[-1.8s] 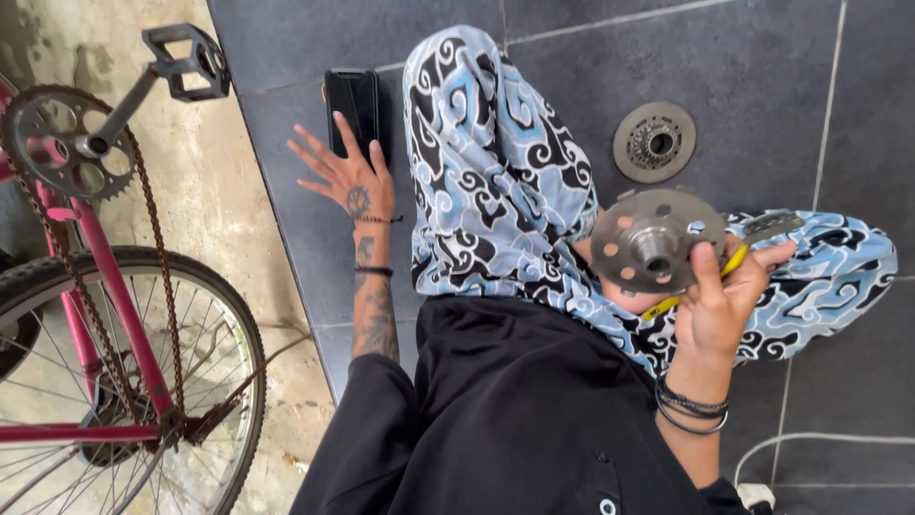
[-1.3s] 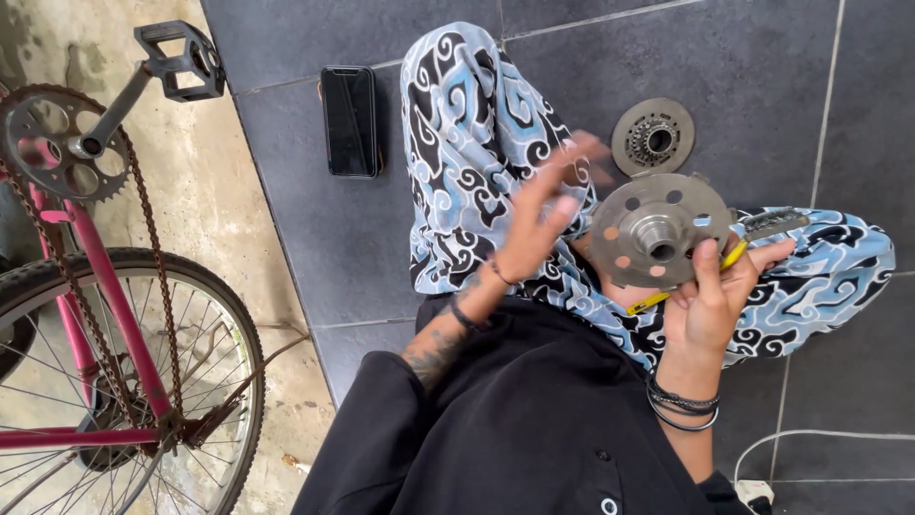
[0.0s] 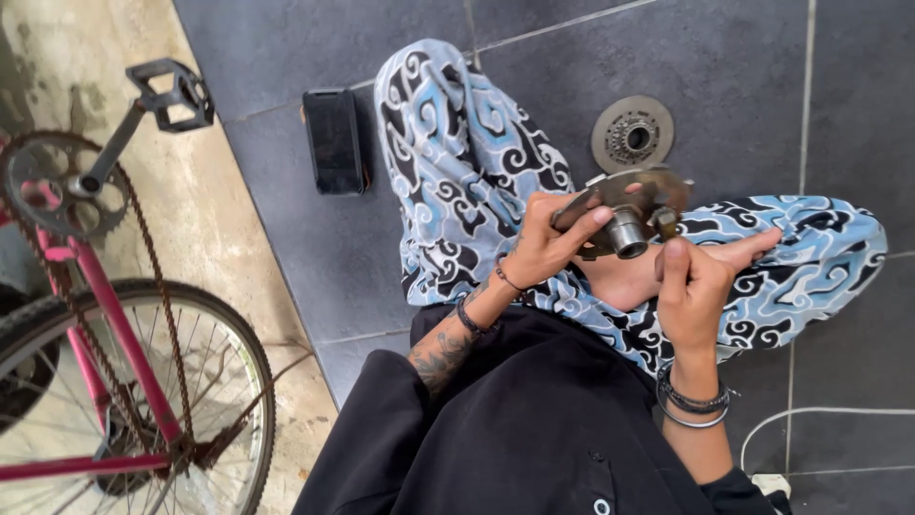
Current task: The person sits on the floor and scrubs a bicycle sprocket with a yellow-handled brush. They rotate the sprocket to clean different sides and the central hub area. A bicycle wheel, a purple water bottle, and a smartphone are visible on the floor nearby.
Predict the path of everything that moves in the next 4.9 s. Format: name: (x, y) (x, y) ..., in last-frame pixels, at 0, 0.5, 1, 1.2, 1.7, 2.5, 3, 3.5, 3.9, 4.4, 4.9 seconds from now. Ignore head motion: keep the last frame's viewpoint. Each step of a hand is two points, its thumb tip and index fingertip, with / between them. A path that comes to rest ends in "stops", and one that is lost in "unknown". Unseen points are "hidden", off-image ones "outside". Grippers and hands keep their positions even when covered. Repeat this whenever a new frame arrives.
perforated metal sprocket disc with hub: (626, 213) (621, 127) (614, 138) (616, 134) (618, 137) (631, 137) (633, 140) (633, 135) (627, 143) stops
yellow-handled brush: (668, 237) (690, 163) (666, 165) (666, 165) (666, 165) (663, 164) (658, 166) (656, 148) (657, 173) (667, 175) (678, 173)
left hand: (609, 210)/(588, 226) (615, 114)/(589, 134) (613, 120)/(589, 123) (613, 118)/(592, 114) (612, 123)/(591, 109) (636, 158)/(648, 86) (634, 160)/(650, 89) (637, 163)/(646, 84) (625, 171)/(642, 92) stops
right hand: (705, 233)/(675, 272) (696, 134)/(672, 138) (650, 141)/(654, 143) (651, 140)/(654, 142) (657, 138)/(654, 142) (664, 173)/(667, 133) (654, 192)/(655, 155) (654, 164)/(655, 132) (656, 155)/(654, 122) (655, 157)/(652, 122) (663, 152)/(648, 133)

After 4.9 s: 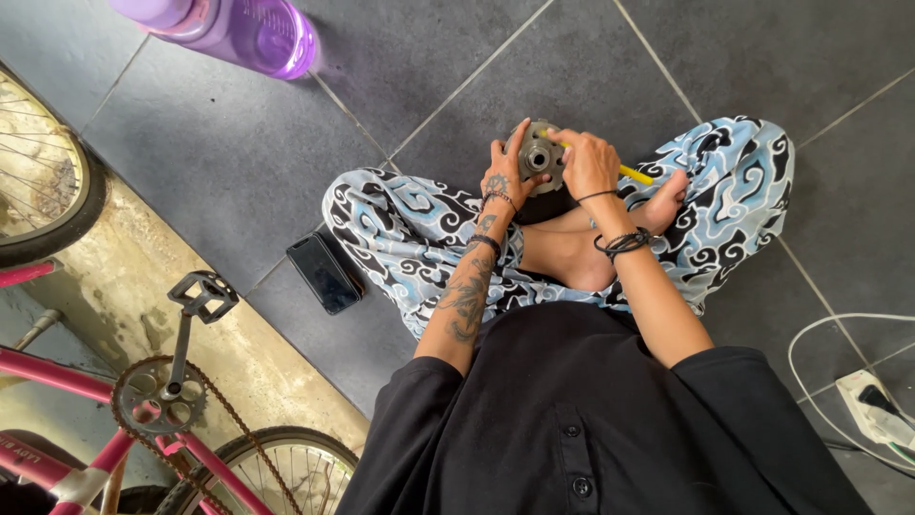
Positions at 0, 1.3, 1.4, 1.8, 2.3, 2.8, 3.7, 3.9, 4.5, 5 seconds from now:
perforated metal sprocket disc with hub: (539, 156) (482, 209) (483, 206) (499, 231) (508, 250) (508, 222) (500, 261) (497, 261) (485, 236) (474, 264)
yellow-handled brush: (592, 156) (553, 256) (557, 260) (566, 278) (572, 289) (558, 304) (531, 337) (541, 292) (542, 291) (575, 257)
left hand: (549, 175)/(525, 116) (422, 210)/(481, 145) (400, 209)/(478, 138) (433, 243)/(486, 113) (433, 294)/(499, 116) (439, 248)/(495, 171) (451, 294)/(502, 141) (450, 296)/(491, 149) (436, 262)/(478, 174) (392, 303)/(459, 149)
right hand: (570, 147)/(551, 140) (539, 251)/(525, 233) (532, 260)/(522, 245) (548, 282)/(546, 277) (566, 284)/(561, 292) (552, 297)/(548, 300) (522, 328)/(526, 327) (536, 292)/(532, 283) (537, 288)/(529, 287) (565, 256)/(564, 260)

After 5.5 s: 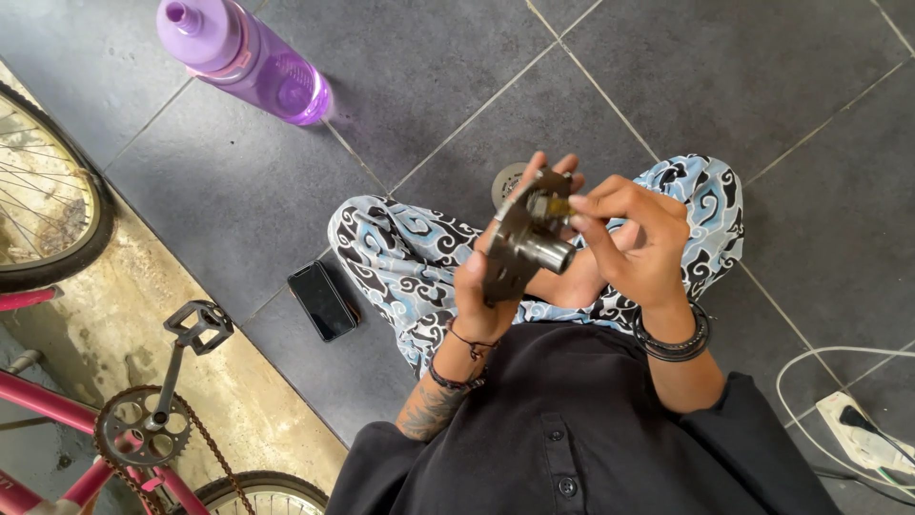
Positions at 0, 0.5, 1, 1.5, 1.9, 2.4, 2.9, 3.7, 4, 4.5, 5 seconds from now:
perforated metal sprocket disc with hub: (525, 237) (533, 244) (527, 243) (525, 245) (524, 249) (515, 252) (488, 239) (489, 245) (486, 246) (505, 247) (485, 249)
yellow-handled brush: (583, 212) (648, 160) (652, 141) (609, 176) (614, 195) (608, 198) (574, 229) (570, 247) (564, 239) (577, 227) (568, 240)
left hand: (473, 259)/(540, 158) (495, 238)/(561, 172) (497, 240)/(552, 174) (491, 241)/(561, 181) (482, 246)/(559, 189) (462, 249)/(552, 190) (435, 279)/(486, 155) (459, 303)/(481, 167) (451, 302)/(478, 166) (479, 303)/(508, 170) (445, 310)/(485, 174)
right hand: (568, 210)/(570, 208) (586, 176)/(591, 202) (586, 174)/(574, 206) (562, 212)/(560, 231) (572, 208)/(561, 228) (569, 214)/(559, 226) (557, 228)/(558, 228) (556, 242)/(558, 251) (553, 232)/(556, 246) (567, 210)/(566, 227) (549, 237)/(553, 245)

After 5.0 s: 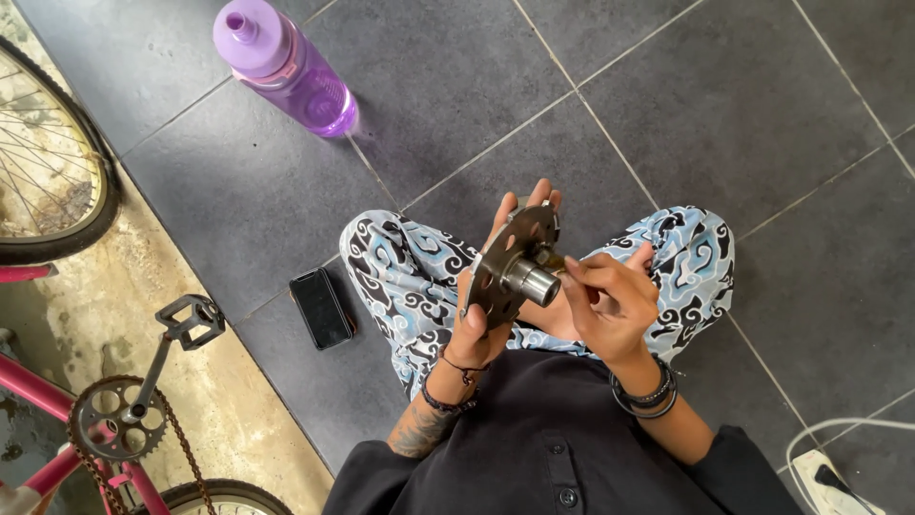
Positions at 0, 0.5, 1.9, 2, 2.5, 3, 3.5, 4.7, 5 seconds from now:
perforated metal sprocket disc with hub: (512, 267) (528, 276) (532, 281) (530, 281) (535, 287) (535, 291) (499, 270) (499, 245) (490, 246)
yellow-handled brush: (580, 270) (606, 243) (637, 204) (612, 236) (615, 246) (609, 253) (585, 259) (543, 282) (538, 292)
left hand: (471, 319)/(516, 199) (482, 330)/(536, 206) (489, 318)/(549, 218) (496, 318)/(550, 221) (500, 324)/(556, 223) (506, 332)/(551, 225) (447, 305)/(493, 191) (431, 248)/(483, 202) (429, 245)/(468, 170)
right hand: (563, 266)/(566, 273) (592, 229)/(593, 241) (580, 236)/(608, 233) (558, 272)/(582, 268) (554, 286)/(577, 285) (551, 294)/(574, 291) (563, 253)/(581, 257) (529, 283)/(545, 283) (522, 290)/(539, 292)

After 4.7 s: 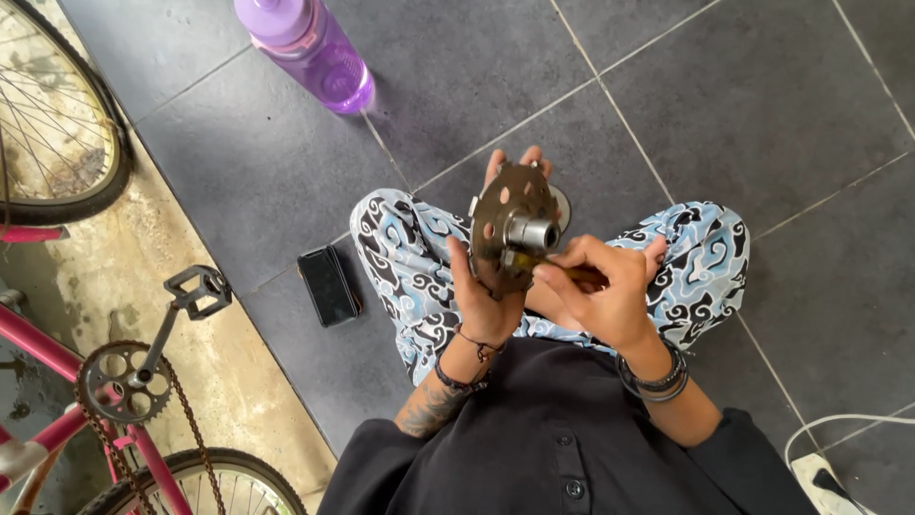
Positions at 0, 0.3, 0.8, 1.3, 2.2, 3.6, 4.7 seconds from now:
yellow-handled brush: (555, 267) (549, 277) (548, 280) (545, 292) (550, 280) (558, 267) (545, 284)
left hand: (444, 228)/(497, 185) (444, 223)/(486, 150) (450, 224)/(490, 147) (447, 216)/(495, 161) (462, 225)/(501, 147) (473, 239)/(509, 154) (456, 214)/(495, 180)
right hand: (540, 268)/(556, 269) (533, 275)/(550, 278) (531, 278)/(553, 281) (518, 291)/(542, 295) (529, 279)/(551, 281) (544, 265)/(561, 270) (520, 287)/(544, 290)

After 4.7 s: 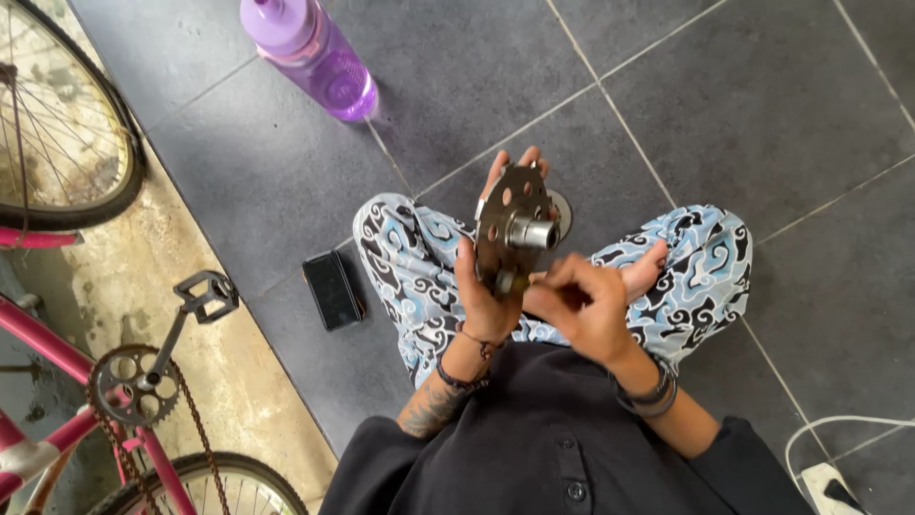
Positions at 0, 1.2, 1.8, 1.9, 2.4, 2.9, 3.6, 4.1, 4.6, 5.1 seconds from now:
perforated metal sprocket disc with hub: (513, 229) (512, 227) (558, 221) (575, 199) (496, 224) (498, 230) (526, 251) (535, 265) (563, 259) (561, 206)
yellow-handled brush: (543, 289) (601, 239) (629, 259) (638, 262) (567, 321) (599, 267) (601, 287) (622, 293) (656, 306) (633, 297)
left hand: (454, 220)/(494, 186) (457, 222)/(484, 202) (520, 220)/(515, 153) (521, 218)/(481, 153) (498, 197)/(553, 167) (493, 192)/(545, 161) (465, 224)/(507, 210) (466, 224)/(512, 217) (572, 179)/(632, 177) (549, 153)/(611, 162)
right hand: (518, 292)/(543, 295) (597, 232)/(609, 238) (590, 246)/(600, 237) (602, 231)/(611, 218) (514, 315)/(526, 277) (578, 275)/(601, 221) (577, 276)/(583, 240) (602, 282)/(599, 270) (690, 284)/(672, 233) (642, 270)/(647, 233)

